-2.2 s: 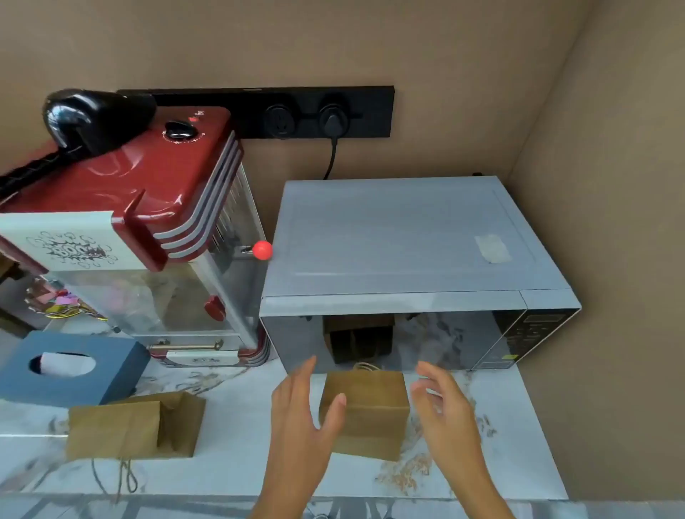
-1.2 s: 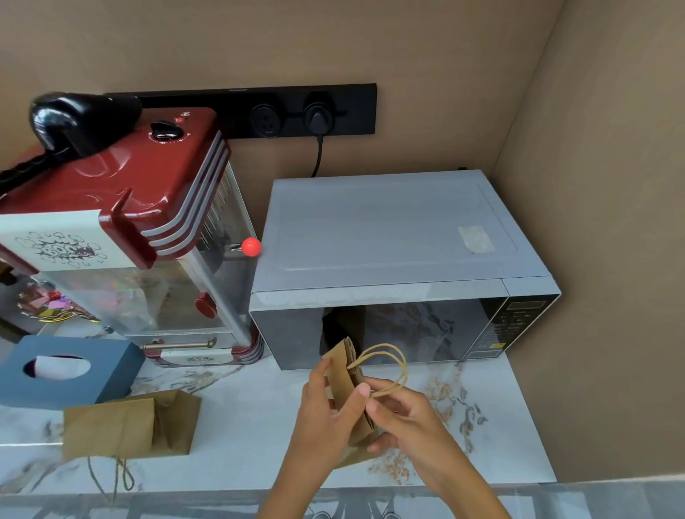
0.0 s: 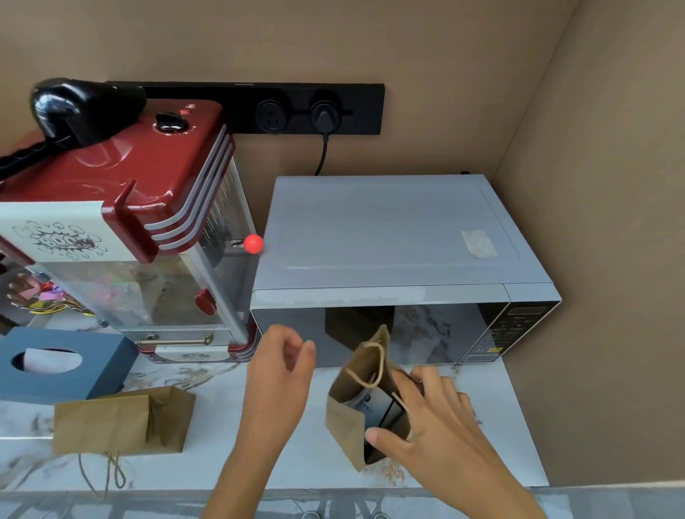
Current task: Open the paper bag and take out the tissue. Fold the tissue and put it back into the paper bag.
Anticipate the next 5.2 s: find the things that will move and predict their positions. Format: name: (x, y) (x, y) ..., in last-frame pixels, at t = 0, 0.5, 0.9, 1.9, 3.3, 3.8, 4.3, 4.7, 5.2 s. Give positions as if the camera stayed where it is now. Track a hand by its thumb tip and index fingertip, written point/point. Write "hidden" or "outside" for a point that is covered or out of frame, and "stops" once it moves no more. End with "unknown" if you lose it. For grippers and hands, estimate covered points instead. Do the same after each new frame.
brown paper bag: (362, 407) (372, 416) (376, 411) (373, 391) (358, 421) (358, 421) (358, 421) (358, 421) (352, 392)
white tissue: hidden hidden hidden hidden (379, 311) (381, 327) (380, 368) (411, 336) (378, 359)
left hand: (311, 342)/(305, 350) (353, 398)/(340, 406) (328, 416)/(339, 364) (325, 408)/(344, 351) (366, 278)/(372, 268) (333, 322)/(360, 311) (386, 329)/(374, 320) (343, 308)/(349, 320) (350, 376)/(319, 324)
right hand: (369, 428)/(384, 367) (396, 417)/(386, 404) (458, 409)/(430, 407) (360, 410)/(350, 406) (447, 246)/(399, 269) (438, 303)/(418, 309) (375, 308)/(386, 284) (427, 315)/(405, 305) (384, 325)/(378, 323)

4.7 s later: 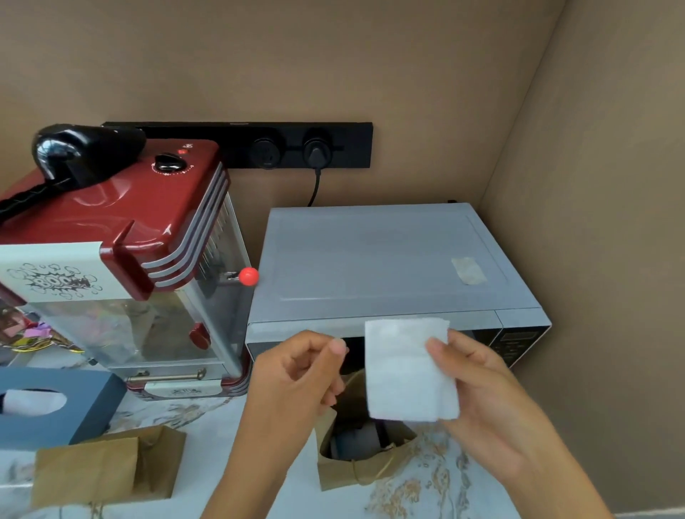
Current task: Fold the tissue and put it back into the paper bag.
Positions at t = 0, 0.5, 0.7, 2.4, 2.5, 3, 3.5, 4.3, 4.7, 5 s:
brown paper bag: (360, 447) (351, 428) (338, 427) (351, 413) (350, 413) (354, 414) (355, 417) (358, 422) (367, 439) (354, 416)
white tissue: (409, 369) (377, 392) (371, 417) hidden hidden hidden hidden hidden hidden hidden
left hand: (341, 343)/(347, 354) (349, 409)/(316, 356) (337, 396)/(309, 384) (317, 454)/(318, 363) (316, 452)/(317, 364) (320, 455)/(320, 366) stops
right hand: (424, 348)/(402, 337) (382, 357)/(376, 355) (366, 394)/(364, 399) (362, 476)/(366, 467) (356, 493)/(365, 483) (347, 431)/(339, 430) (327, 442)/(321, 435) (362, 454)/(357, 453) (372, 429)/(373, 423) (359, 439)/(364, 446)

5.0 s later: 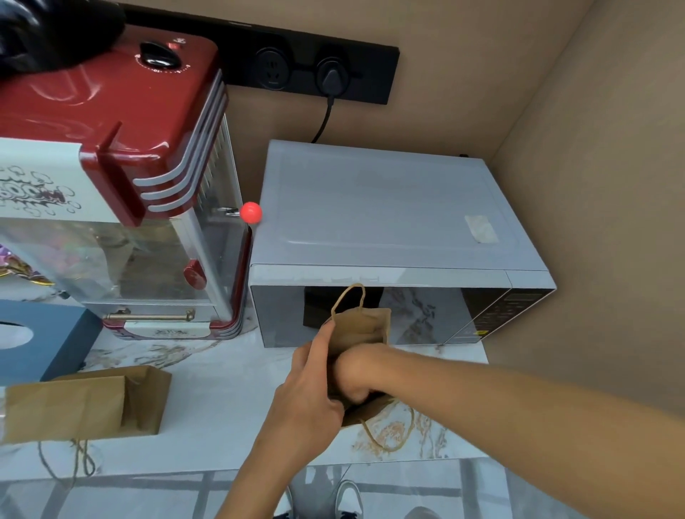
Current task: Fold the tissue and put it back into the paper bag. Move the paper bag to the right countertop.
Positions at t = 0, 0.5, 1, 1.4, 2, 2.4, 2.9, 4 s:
brown paper bag: (362, 364) (360, 366) (357, 381) (364, 396) (359, 404) (352, 413) outside outside
left hand: (326, 402)/(333, 315) (332, 388)/(342, 320) (309, 421)/(306, 329) (335, 399)/(345, 356) (345, 393)/(342, 378) (334, 406)/(334, 399) (491, 514)/outside outside
right hand: (358, 386)/(362, 392) (349, 393)/(337, 388) (441, 361)/(415, 330) (400, 380)/(391, 339) (381, 402)/(383, 372) (381, 404)/(378, 401) (535, 493)/(543, 505) outside

